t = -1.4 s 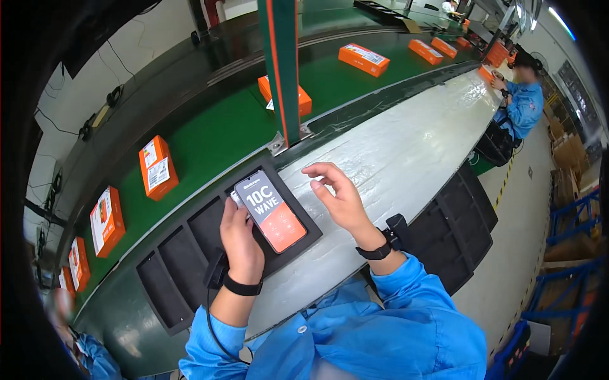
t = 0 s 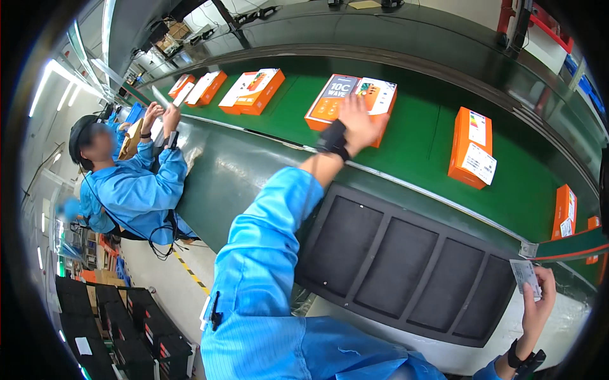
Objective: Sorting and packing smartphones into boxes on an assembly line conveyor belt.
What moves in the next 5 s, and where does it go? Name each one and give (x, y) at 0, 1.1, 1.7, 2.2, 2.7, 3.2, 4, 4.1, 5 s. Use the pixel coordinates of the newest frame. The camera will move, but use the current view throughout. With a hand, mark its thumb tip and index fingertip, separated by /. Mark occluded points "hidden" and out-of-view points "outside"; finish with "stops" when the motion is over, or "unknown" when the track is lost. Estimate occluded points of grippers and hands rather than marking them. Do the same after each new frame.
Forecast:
white barcode label: (525, 278) (495, 258) (497, 271) (490, 264) (483, 266) (471, 253) (365, 131) stops
orange and white phone box lid: (375, 106) (357, 90) (374, 100) (390, 106) (369, 96) (379, 114) (384, 109) stops
black four-slot foam tray: (407, 269) (407, 269) (407, 269) (407, 269) (407, 269) (407, 269) (382, 255) (384, 256) outside
left hand: (372, 114)/(355, 97) (336, 107)/(354, 84) (348, 115)/(367, 91) (370, 133)/(380, 109) (347, 117)/(360, 93) (365, 132)/(376, 108) (274, 249)/(268, 218) (268, 252)/(267, 223) (371, 332)/(390, 321)
right hand: (525, 288)/(533, 276) (508, 268)/(512, 261) (510, 276)/(514, 272) (502, 266)/(507, 252) (495, 272)/(498, 266) (486, 260)/(488, 250) (443, 181)/(462, 150) (469, 247)/(498, 223) outside

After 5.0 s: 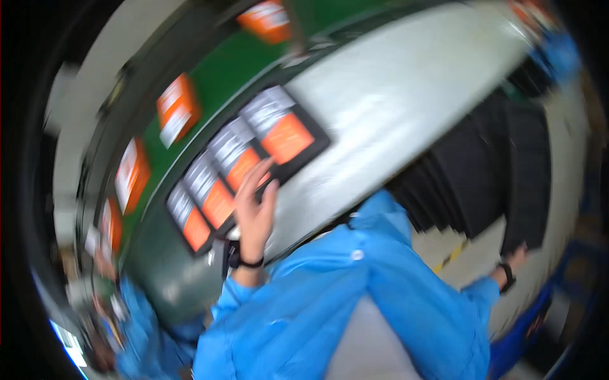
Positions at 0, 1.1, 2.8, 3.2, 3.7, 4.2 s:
white barcode label: hidden (176, 210) (177, 220) (179, 219) (160, 152) (143, 158)
orange and white phone box lid: (134, 169) (134, 169) (111, 145) (128, 148) (126, 164) (126, 164)
left hand: (268, 186)/(264, 164) (190, 230)/(191, 224) (145, 148)/(128, 137) (152, 156)/(140, 146) (130, 184)/(128, 179) (210, 226)/(190, 213)
right hand: (525, 240)/(526, 242) (177, 172)/(180, 173) (189, 210)/(181, 207) (188, 211)/(177, 209) (168, 138)/(164, 134) (149, 129)/(150, 115)

